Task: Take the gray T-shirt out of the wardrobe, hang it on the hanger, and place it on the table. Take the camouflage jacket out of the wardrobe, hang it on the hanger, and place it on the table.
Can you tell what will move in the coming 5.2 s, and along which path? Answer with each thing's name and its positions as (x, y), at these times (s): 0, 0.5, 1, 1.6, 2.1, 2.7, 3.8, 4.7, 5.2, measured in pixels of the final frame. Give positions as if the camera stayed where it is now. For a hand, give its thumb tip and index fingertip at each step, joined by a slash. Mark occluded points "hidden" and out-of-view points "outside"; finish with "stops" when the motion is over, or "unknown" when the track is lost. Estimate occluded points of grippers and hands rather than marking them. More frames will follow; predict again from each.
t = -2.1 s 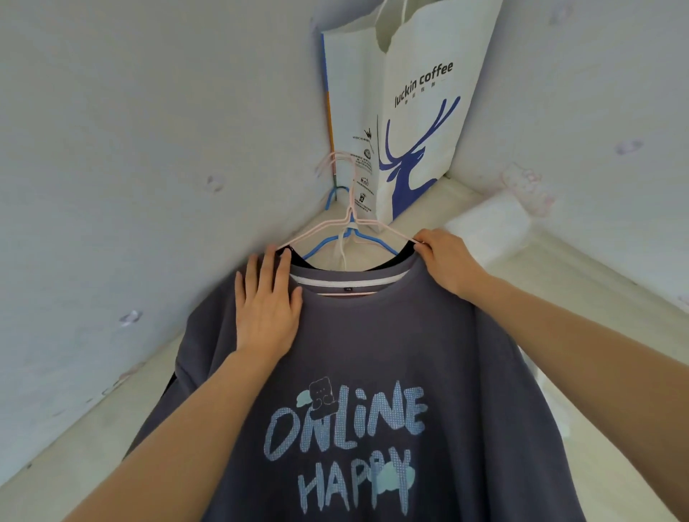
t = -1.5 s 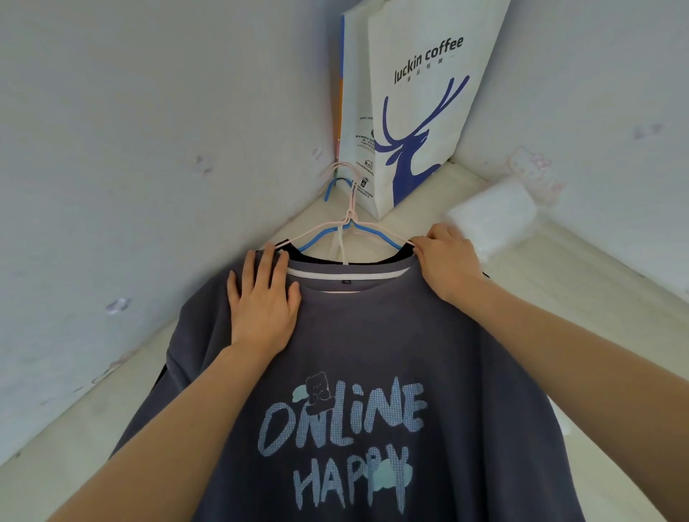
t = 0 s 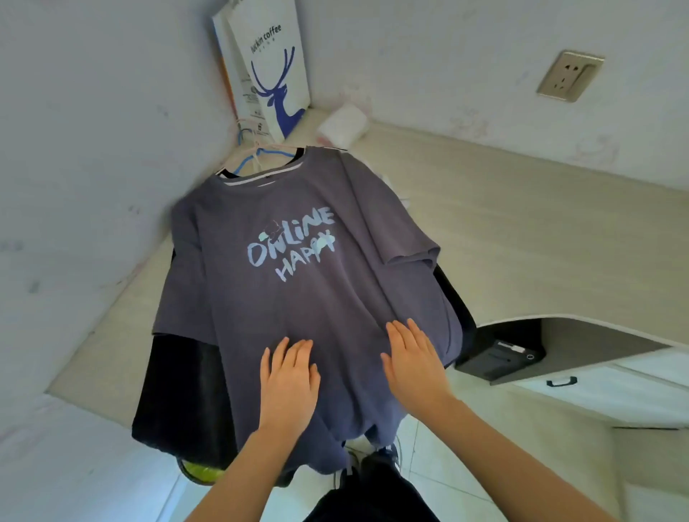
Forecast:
left hand: (311, 369)/(307, 349) (423, 441)/(431, 408) outside outside outside outside outside outside outside
right hand: (384, 373)/(394, 342) (476, 474)/(493, 434) outside outside outside outside outside outside outside

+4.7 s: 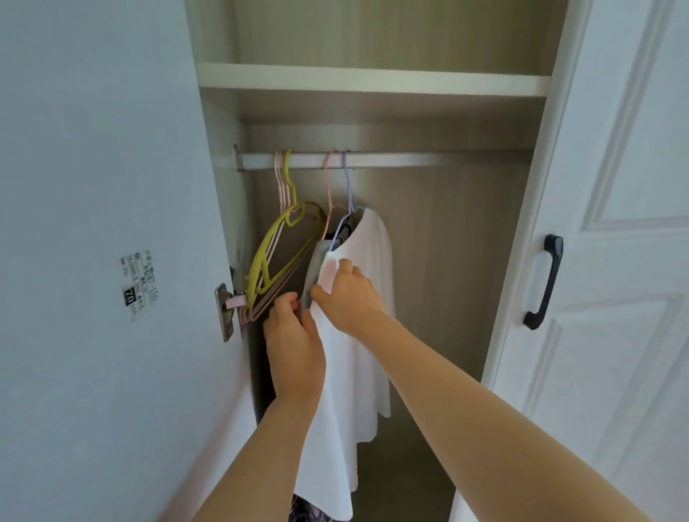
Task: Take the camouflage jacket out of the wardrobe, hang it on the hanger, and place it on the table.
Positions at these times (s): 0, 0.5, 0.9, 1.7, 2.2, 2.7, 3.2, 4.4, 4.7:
camouflage jacket on pink hanger: (312, 285) (333, 376) (354, 360) (356, 375) (369, 505) outside hidden hidden hidden
white T-shirt on blue hanger: (347, 371) (388, 370) (415, 360) (420, 373) outside hidden hidden hidden hidden
left hand: (304, 305)/(296, 294) (334, 253)/(323, 243) (351, 230)/(356, 228) (361, 227)/(369, 222) (379, 311)/(391, 307) (430, 459)/(449, 469) unknown
right hand: (312, 285)/(337, 265) (380, 271)/(381, 248) (383, 244)/(373, 244) (402, 238)/(395, 245) (450, 329)/(440, 339) outside unknown

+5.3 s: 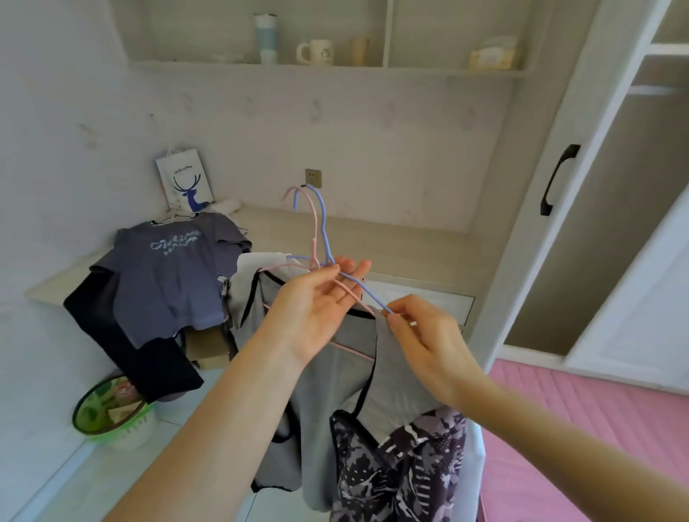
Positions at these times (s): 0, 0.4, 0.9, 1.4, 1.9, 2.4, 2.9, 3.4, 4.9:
camouflage jacket on pink hanger: (350, 414) (289, 387) (268, 342) (258, 287) (220, 263) (168, 240) (166, 227) (187, 256) (193, 277)
white T-shirt on blue hanger: (470, 457) (408, 432) (188, 283) (220, 244) (190, 217) (157, 178) (140, 169) hidden (269, 251)
left hand: (344, 270)/(349, 260) (284, 264)/(283, 256) (260, 239)/(272, 241) (197, 220)/(194, 210) (146, 207)/(145, 198) (101, 164)/(101, 159) (104, 158)/(104, 158) (132, 199)/(131, 201) (152, 221)/(145, 220)
right hand: (391, 314)/(385, 321) (308, 302)/(313, 289) (290, 245)/(297, 253) (277, 205)/(280, 211) (235, 176)/(235, 181) (193, 148)/(194, 153) (180, 141)/(181, 146) (191, 186)/(194, 190) (193, 209)/(194, 212)

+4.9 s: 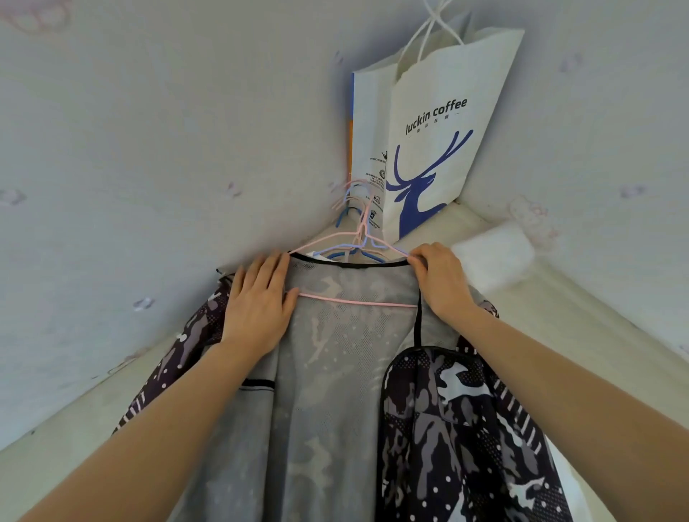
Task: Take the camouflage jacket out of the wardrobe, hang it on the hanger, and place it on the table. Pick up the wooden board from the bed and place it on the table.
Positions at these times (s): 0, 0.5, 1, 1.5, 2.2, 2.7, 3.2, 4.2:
camouflage jacket on pink hanger: (344, 441) (344, 445) (318, 477) (318, 477) (318, 477) (318, 477) (318, 477) hidden
white T-shirt on blue hanger: (568, 479) (574, 493) (548, 421) (548, 421) (548, 421) (548, 421) (548, 421) hidden
left hand: (293, 288)/(280, 258) (294, 290)/(283, 257) (305, 352)/(297, 327) outside/(302, 519) outside unknown
right hand: (412, 257)/(411, 262) (410, 265)/(411, 260) (406, 335)/(421, 299) outside outside unknown

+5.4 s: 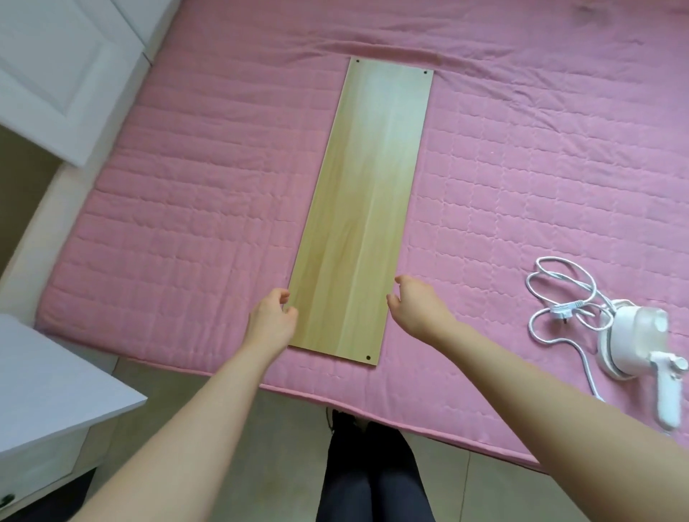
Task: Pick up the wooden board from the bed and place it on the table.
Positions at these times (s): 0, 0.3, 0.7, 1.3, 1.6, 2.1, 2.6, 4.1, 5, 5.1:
wooden board: (364, 205) (364, 205) (361, 207) (343, 249) (338, 269) (343, 269) (318, 312) (333, 356) (265, 489) outside
left hand: (289, 307)/(288, 292) (299, 289)/(294, 272) (308, 276)/(294, 259) (284, 319)/(271, 299) (279, 323)/(267, 315) (307, 256)/(292, 238) (277, 288)/(269, 277) (314, 399)/(306, 388) outside outside
right hand: (395, 294)/(400, 289) (396, 282)/(399, 279) (384, 272)/(387, 271) (375, 325)/(366, 320) (370, 338)/(369, 340) (380, 259)/(382, 259) (352, 302)/(359, 304) (341, 324)/(337, 327) (262, 503)/(264, 490) outside

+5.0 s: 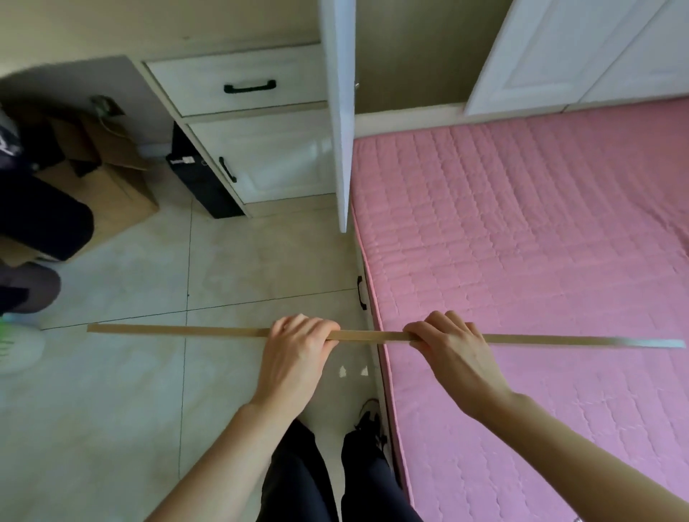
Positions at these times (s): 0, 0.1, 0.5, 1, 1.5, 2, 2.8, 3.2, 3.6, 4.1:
wooden board: (377, 337) (349, 334) (183, 335) outside outside outside outside outside outside outside
left hand: (336, 344)/(337, 334) (308, 343)/(307, 332) (135, 354)/(127, 339) outside outside outside outside outside outside outside
right hand: (413, 339)/(410, 337) (392, 337)/(386, 330) (218, 325)/(223, 323) (14, 303)/(7, 297) outside outside outside outside outside outside

